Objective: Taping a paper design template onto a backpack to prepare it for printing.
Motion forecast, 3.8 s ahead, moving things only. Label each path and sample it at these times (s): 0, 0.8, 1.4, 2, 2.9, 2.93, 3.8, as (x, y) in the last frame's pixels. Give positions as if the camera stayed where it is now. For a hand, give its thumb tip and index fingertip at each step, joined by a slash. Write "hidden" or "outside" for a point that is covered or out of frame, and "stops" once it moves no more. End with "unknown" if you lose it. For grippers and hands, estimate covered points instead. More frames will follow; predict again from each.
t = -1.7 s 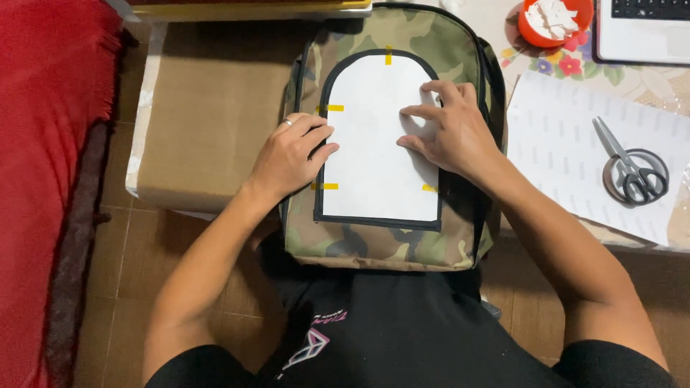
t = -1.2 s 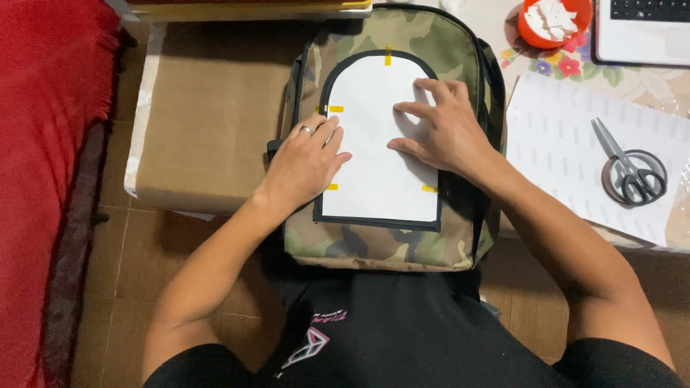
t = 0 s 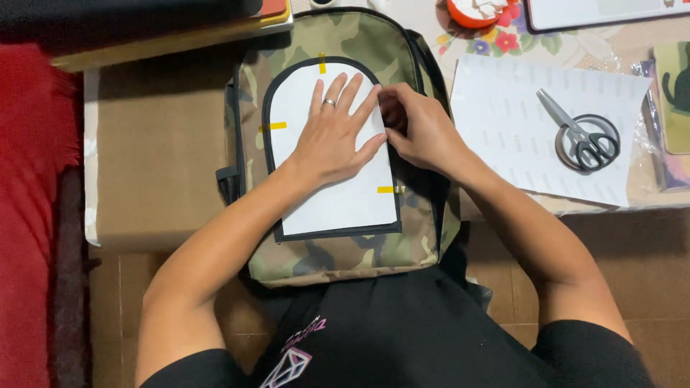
left hand: (385, 136)/(380, 87) (382, 128)/(374, 88) (397, 141)/(373, 86) (395, 143)/(368, 83) (365, 115)/(319, 74) (365, 115)/(319, 74) (364, 118)/(325, 76)
right hand: (385, 130)/(379, 96) (381, 88)/(388, 90) (372, 75)/(383, 80) (368, 80)/(364, 73) (333, 67)/(347, 69) (332, 66)/(346, 68) (330, 64)/(337, 64)

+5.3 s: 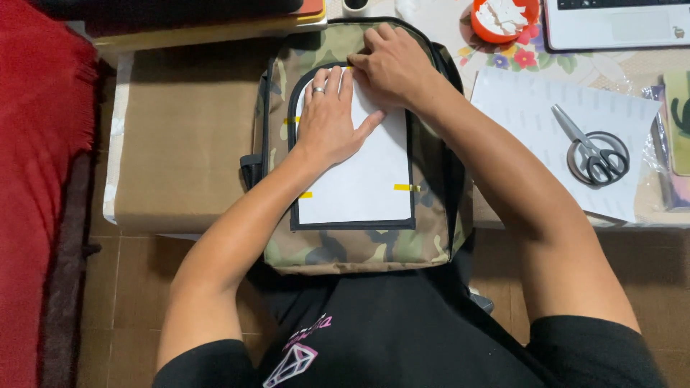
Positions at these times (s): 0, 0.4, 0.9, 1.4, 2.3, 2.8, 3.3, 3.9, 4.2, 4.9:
left hand: (380, 111)/(348, 69) (381, 111)/(347, 71) (380, 109)/(350, 74) (393, 162)/(390, 130) (400, 215)/(415, 182) (400, 215)/(413, 183) (396, 206)/(412, 179) (411, 145)/(403, 100) (410, 145)/(401, 97) (411, 149)/(408, 106)
right hand: (349, 69)/(348, 57) (350, 72)/(347, 59) (387, 79)/(386, 46) (419, 203)/(417, 180) (416, 215)/(416, 196) (416, 219)/(420, 193) (421, 207)/(427, 183) (409, 210)/(397, 195) (415, 174)/(413, 172) (414, 143)/(412, 125)

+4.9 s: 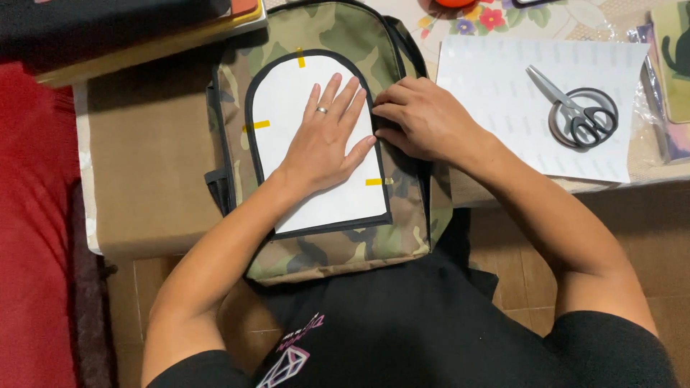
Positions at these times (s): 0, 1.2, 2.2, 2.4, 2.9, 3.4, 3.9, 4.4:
left hand: (375, 138)/(365, 92) (378, 139)/(362, 86) (384, 152)/(360, 84) (383, 153)/(362, 84) (384, 153)/(362, 86) (385, 151)/(362, 87) (388, 157)/(360, 86) (385, 161)/(361, 88)
right hand: (379, 131)/(375, 111) (375, 110)/(365, 94) (366, 121)/(366, 90) (365, 122)/(363, 88) (368, 127)/(364, 91) (368, 128)/(365, 94) (371, 128)/(365, 98) (386, 129)/(368, 116)

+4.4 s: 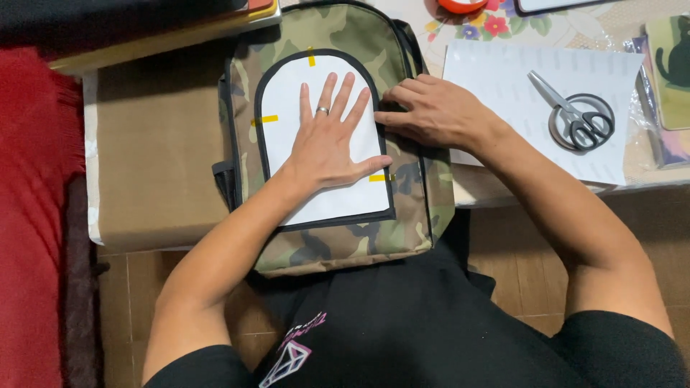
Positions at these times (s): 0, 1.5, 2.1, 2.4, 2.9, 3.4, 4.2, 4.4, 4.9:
left hand: (392, 159)/(370, 87) (389, 158)/(369, 93) (388, 160)/(368, 95) (388, 152)/(369, 83) (387, 153)/(367, 85) (388, 148)/(366, 86) (371, 124)/(334, 69) (369, 118)/(329, 67) (359, 111)/(310, 72)
right hand: (392, 128)/(376, 114) (388, 132)/(373, 117) (385, 126)/(372, 109) (380, 109)/(371, 92) (380, 100)/(371, 86) (379, 93)/(369, 81) (370, 89)/(364, 78) stops

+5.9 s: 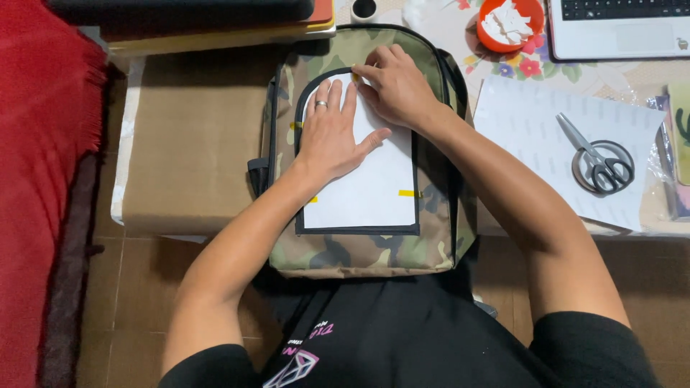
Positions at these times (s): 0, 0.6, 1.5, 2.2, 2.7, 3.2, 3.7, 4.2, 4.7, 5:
left hand: (388, 130)/(352, 83) (387, 130)/(352, 82) (360, 123)/(336, 75) (294, 132)/(294, 115) (299, 128)/(292, 129) (293, 120)/(294, 124) (283, 123)/(281, 113) (285, 130)/(265, 113) (276, 130)/(262, 117) (277, 133)/(263, 123)
right hand: (357, 83)/(354, 68) (350, 85)/(359, 70) (361, 89)/(363, 52) (317, 168)/(317, 132) (311, 167)/(312, 131) (317, 169)/(309, 125) (319, 169)/(305, 125) (316, 172)/(292, 125) (316, 170)/(290, 124) (316, 167)/(302, 123)

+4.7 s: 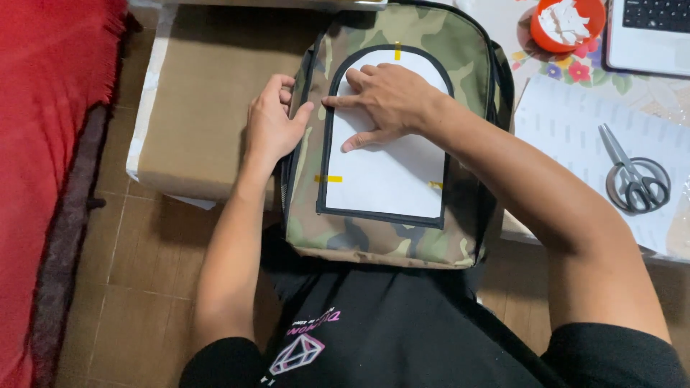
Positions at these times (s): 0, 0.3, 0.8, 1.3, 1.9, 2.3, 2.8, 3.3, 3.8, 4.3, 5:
left hand: (308, 105)/(295, 89) (309, 108)/(294, 96) (309, 109)/(298, 98) (327, 183)/(327, 171) (349, 212)/(331, 178) (348, 209)/(318, 181) (362, 216)/(336, 182) (427, 208)/(423, 168) (434, 214)/(433, 181) (440, 192)/(438, 157) (440, 179)/(443, 133)
right hand: (344, 152)/(323, 100) (345, 148)/(335, 101) (339, 151)/(323, 100) (348, 205)/(348, 186) (350, 215)/(347, 185) (354, 219)/(356, 187) (427, 222)/(431, 184) (429, 229)/(442, 187) (430, 225)/(449, 190) (418, 231)/(440, 189) (427, 241)/(437, 207)

